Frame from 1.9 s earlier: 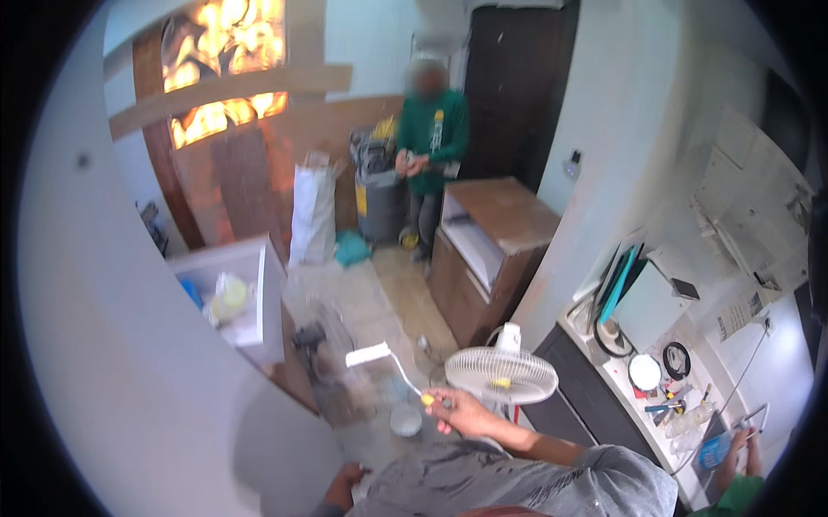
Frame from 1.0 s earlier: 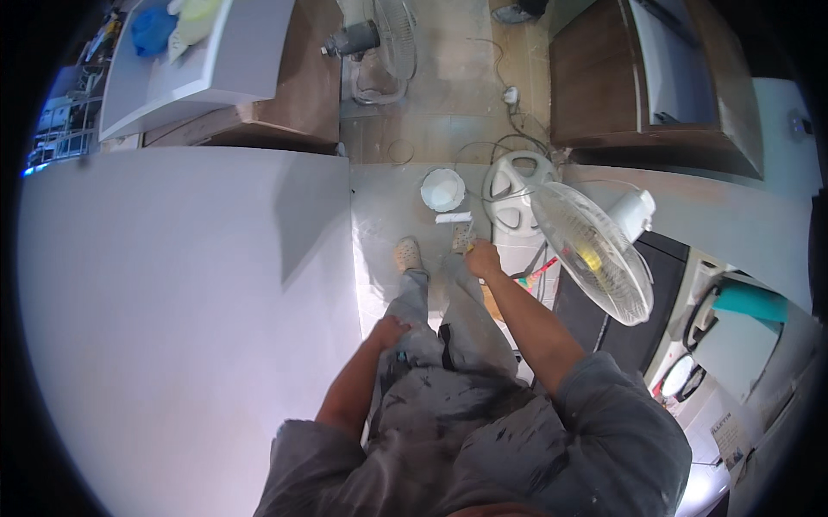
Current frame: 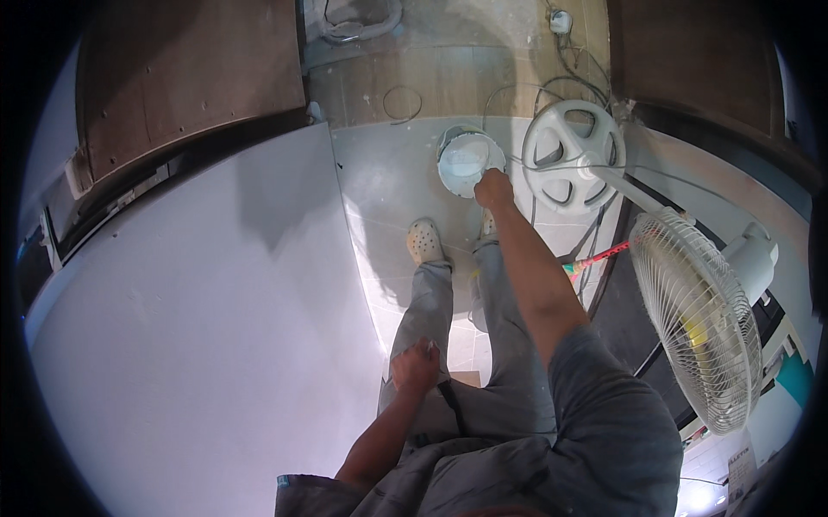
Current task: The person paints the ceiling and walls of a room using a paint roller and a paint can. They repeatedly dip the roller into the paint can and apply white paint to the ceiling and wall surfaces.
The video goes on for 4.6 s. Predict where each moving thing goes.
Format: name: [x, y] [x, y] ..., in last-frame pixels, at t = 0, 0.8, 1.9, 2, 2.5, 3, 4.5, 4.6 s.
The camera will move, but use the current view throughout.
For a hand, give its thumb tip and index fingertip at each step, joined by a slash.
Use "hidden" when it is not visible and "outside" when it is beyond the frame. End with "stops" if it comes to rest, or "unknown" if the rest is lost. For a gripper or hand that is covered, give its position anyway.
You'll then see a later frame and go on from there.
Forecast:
small paint roller with yellow and red handle: [483, 160] [482, 161] [482, 282] [471, 334] hidden hidden hidden hidden
left hand: [435, 346]/[427, 348] [434, 345]/[427, 345] [410, 355]/[395, 352] [396, 353]/[380, 350] [449, 232]/[418, 226] [474, 215]/[448, 199] [692, 52]/[668, 29] unknown
right hand: [481, 182]/[485, 178] [477, 187]/[483, 177] [516, 328]/[499, 325] [518, 380]/[493, 371] unknown

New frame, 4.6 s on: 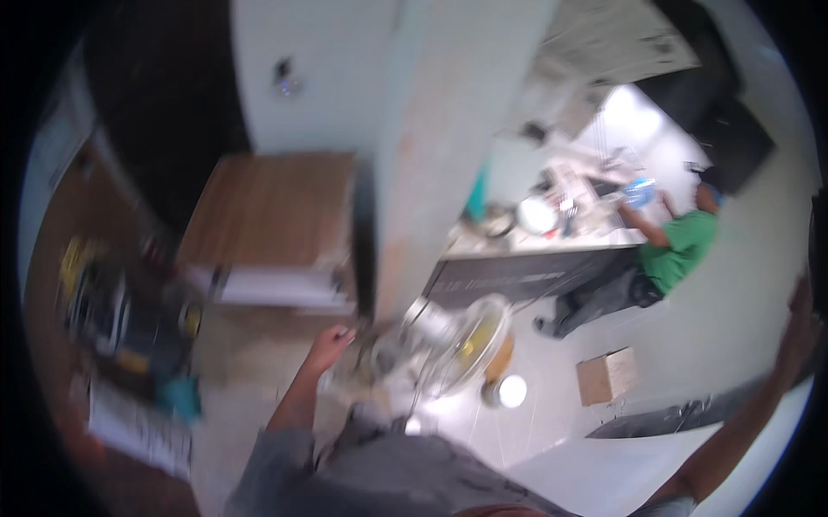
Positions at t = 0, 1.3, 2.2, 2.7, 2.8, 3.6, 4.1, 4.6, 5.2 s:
left hand: [353, 328]/[347, 336] [335, 177]/[334, 181] [335, 170]/[333, 169] [337, 174]/[337, 174] [337, 176]/[337, 177] stops

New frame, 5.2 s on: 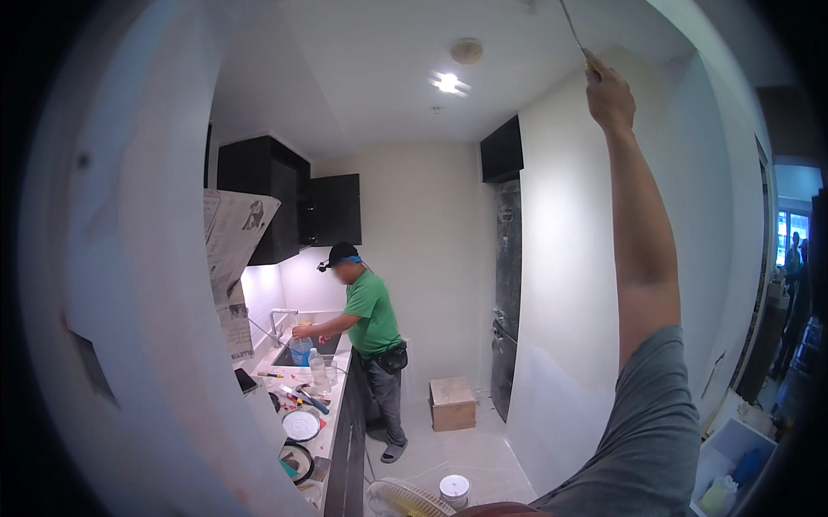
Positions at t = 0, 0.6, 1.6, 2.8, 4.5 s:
small paint roller with yellow and red handle: [578, 41] [600, 44] outside outside [636, 44]
right hand: [591, 69]/[588, 51] [608, 76]/[608, 60] outside outside [649, 64]/[644, 49]

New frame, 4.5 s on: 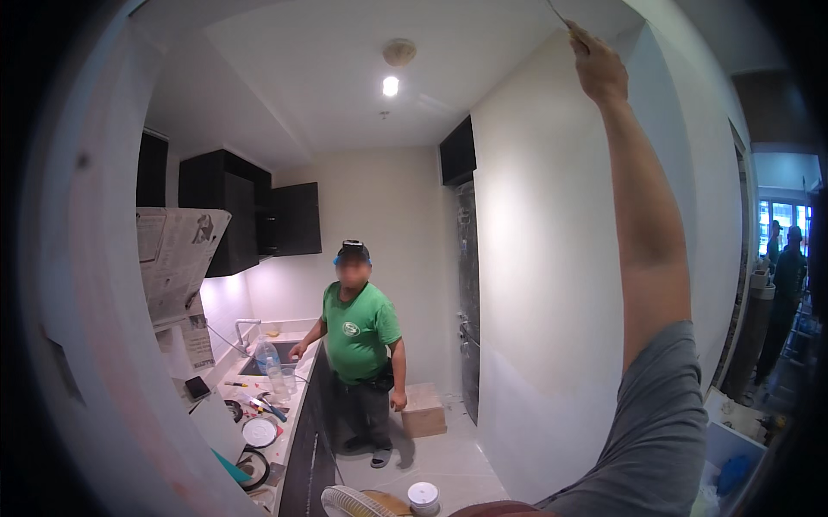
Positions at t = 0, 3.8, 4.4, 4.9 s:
small paint roller with yellow and red handle: [561, 18] [611, 71] [500, 301] [449, 409]
right hand: [578, 38]/[573, 24] [607, 77]/[614, 64] [513, 335]/[500, 321] [460, 437]/[458, 424]

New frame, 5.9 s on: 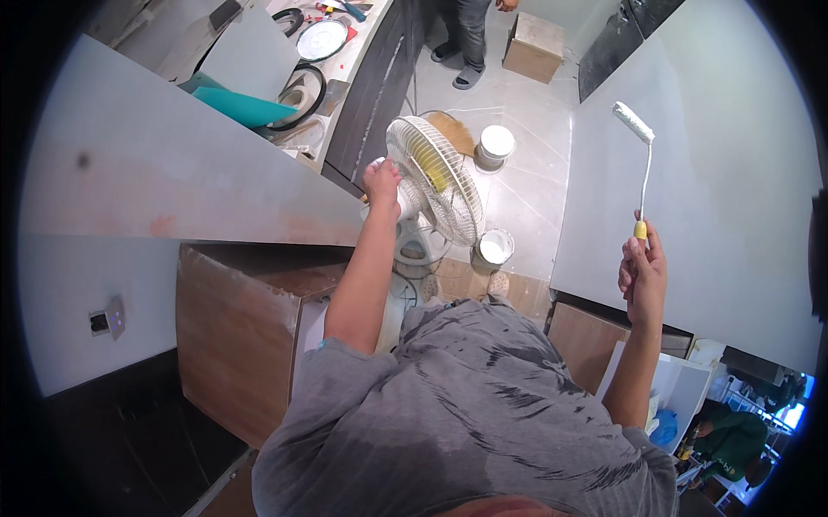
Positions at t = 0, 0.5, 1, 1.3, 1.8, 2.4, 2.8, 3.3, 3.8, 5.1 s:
small paint roller with yellow and red handle: [646, 187] [610, 197] [584, 199] [627, 269] [616, 344] [636, 309] [636, 306] [628, 312] [622, 294] [623, 309]
white pedestal fan: [427, 185] [432, 187] [434, 189] [430, 189] [428, 185] [428, 187] [424, 186] [427, 189] [433, 190] [437, 164]
left hand: [389, 157]/[388, 158] [403, 168]/[402, 171] [389, 189]/[389, 190] [396, 176]/[394, 178] [396, 171]/[398, 173] [386, 175]/[389, 176] [380, 176]/[387, 178] [401, 177]/[396, 176] [409, 159]/[411, 162] [409, 120]/[414, 126]
right hand: [633, 238]/[637, 216] [580, 186]/[585, 186] [550, 190]/[559, 190] [597, 256]/[606, 255] [594, 340]/[602, 339] [607, 307]/[616, 303] [607, 307]/[617, 303] [600, 314]/[607, 309] [600, 299]/[604, 295] [601, 310]/[606, 305]

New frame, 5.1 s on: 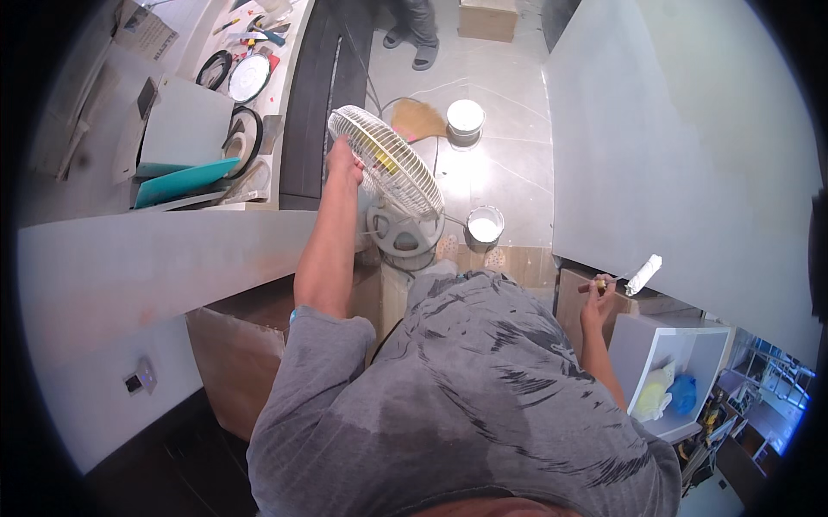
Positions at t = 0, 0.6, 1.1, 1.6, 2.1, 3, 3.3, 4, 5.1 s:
small paint roller with yellow and red handle: [618, 279] [611, 313] [612, 317] [611, 311] [612, 313] [594, 258] [561, 260] [498, 236] [489, 222]
white pedestal fan: [384, 169] [389, 125] [388, 105] [389, 94] [397, 97] [405, 119] stops
left hand: [346, 133]/[353, 136] [354, 89]/[362, 92] [359, 63]/[371, 66] [359, 46]/[368, 54] [377, 47]/[380, 58] [417, 185]/[419, 188] [428, 314]/[426, 318] [435, 343]/[427, 345] [429, 333]/[424, 334]
right hand: [594, 283]/[599, 277] [586, 313]/[593, 309] [588, 317]/[594, 315] [587, 312]/[593, 309] [590, 313]/[595, 310] [573, 288]/[578, 278] [563, 277]/[562, 273] [506, 249]/[506, 243] [492, 231]/[493, 231]

